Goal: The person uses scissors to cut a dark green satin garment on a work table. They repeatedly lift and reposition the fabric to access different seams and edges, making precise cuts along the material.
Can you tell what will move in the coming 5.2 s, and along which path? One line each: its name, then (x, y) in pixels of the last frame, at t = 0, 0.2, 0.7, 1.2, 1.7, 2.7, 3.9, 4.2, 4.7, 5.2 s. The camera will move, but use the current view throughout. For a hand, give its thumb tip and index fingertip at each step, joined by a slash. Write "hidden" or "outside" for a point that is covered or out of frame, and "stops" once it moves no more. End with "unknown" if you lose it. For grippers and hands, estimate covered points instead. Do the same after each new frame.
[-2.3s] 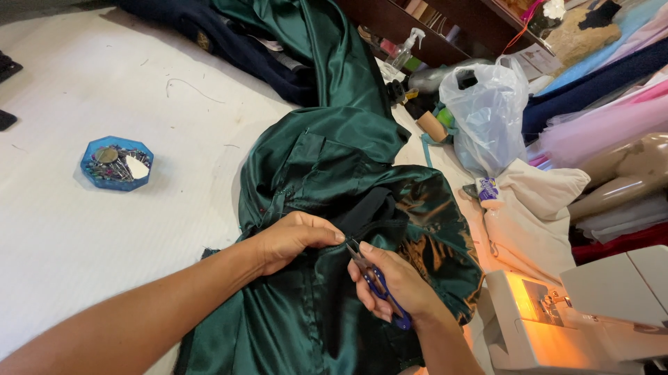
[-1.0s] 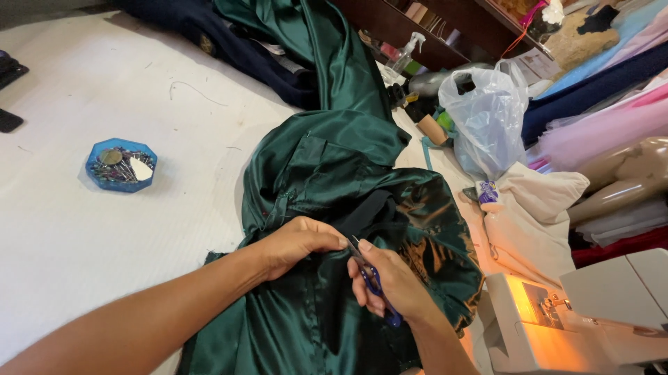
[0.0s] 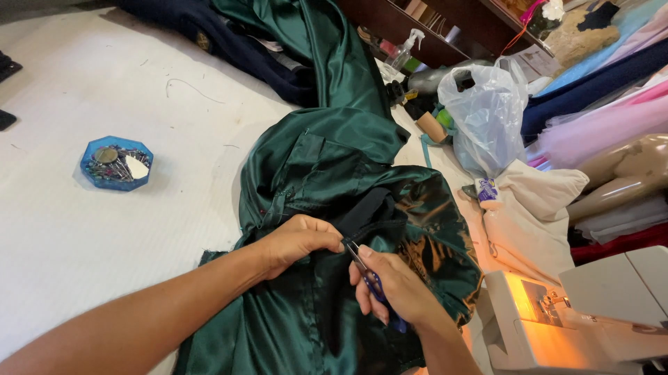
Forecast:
left hand: (342, 248)/(335, 251) (339, 249)/(343, 250) (339, 246)/(345, 240) (339, 245)/(346, 239) (339, 243)/(345, 239) (341, 236)/(344, 239) (323, 244)/(336, 238) (325, 243)/(336, 238) (326, 243)/(337, 238) (331, 251)/(341, 245)

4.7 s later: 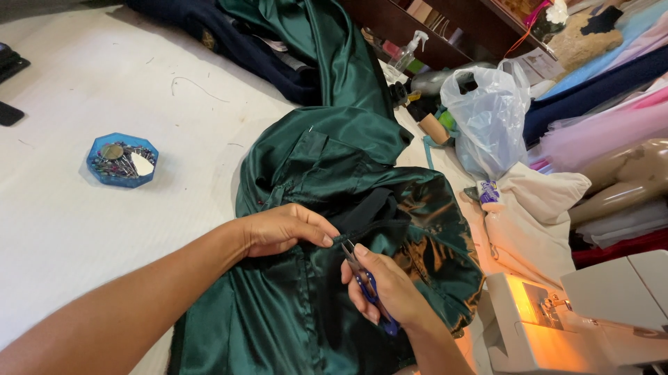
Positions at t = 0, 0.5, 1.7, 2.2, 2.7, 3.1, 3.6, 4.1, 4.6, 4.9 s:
left hand: (330, 242)/(340, 237) (334, 250)/(344, 244) (338, 249)/(343, 243) (337, 248)/(342, 243) (338, 249)/(343, 242) (337, 248)/(341, 242) (337, 248)/(342, 243) (338, 249)/(341, 244) (336, 246)/(342, 241) (339, 230)/(324, 237)

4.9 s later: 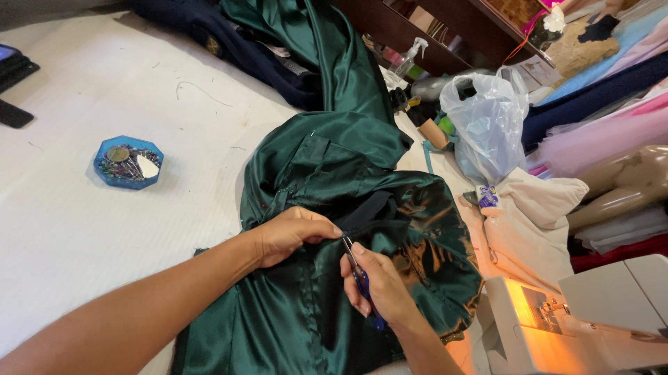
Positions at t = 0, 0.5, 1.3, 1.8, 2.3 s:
left hand: (340, 232)/(325, 239) (339, 234)/(322, 240) (340, 232)/(319, 239) (328, 244)/(339, 239) (326, 250)/(331, 238)

